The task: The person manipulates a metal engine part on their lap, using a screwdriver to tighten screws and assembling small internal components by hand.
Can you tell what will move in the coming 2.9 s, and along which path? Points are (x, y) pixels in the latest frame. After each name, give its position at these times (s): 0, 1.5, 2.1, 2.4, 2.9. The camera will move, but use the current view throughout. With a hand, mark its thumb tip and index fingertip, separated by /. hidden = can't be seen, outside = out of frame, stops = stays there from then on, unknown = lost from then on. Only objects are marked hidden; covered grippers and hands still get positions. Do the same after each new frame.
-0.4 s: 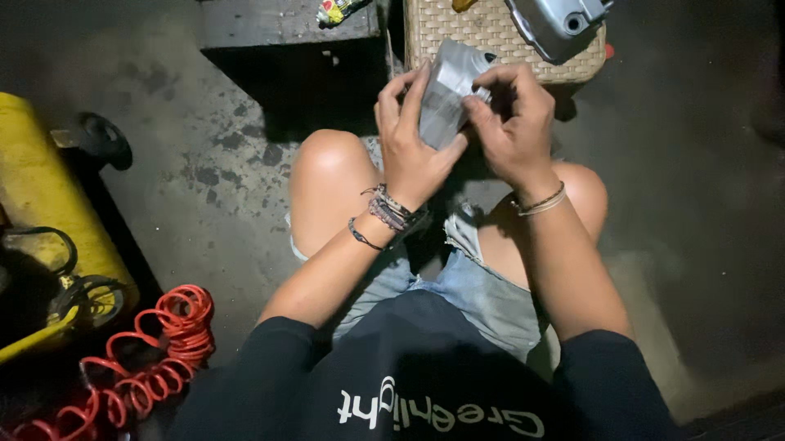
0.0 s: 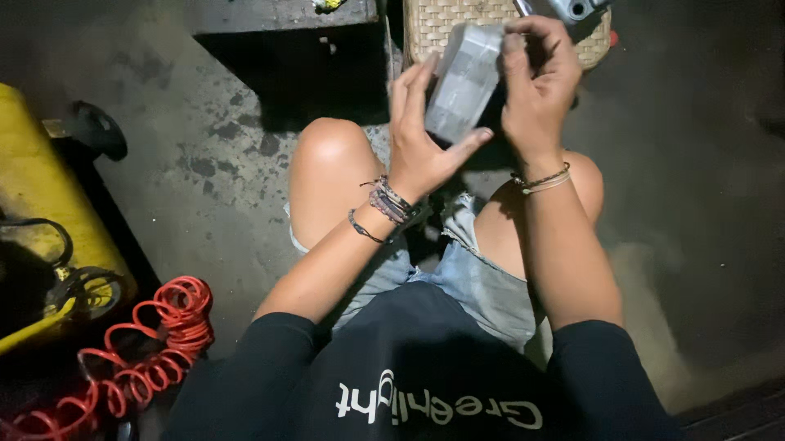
ribbed gray metal engine part: (464, 83) (457, 22) (442, 8) (448, 14) (465, 69)
thin metal screws: hidden (540, 97) (516, 53) (514, 47) (511, 37)
left hand: (489, 131)/(433, 56) (407, 18)/(407, 5) outside outside (453, 11)/outside
right hand: (514, 36)/(509, 30) (504, 74)/(504, 71) (508, 83)/(507, 50) outside (517, 35)/(514, 35)

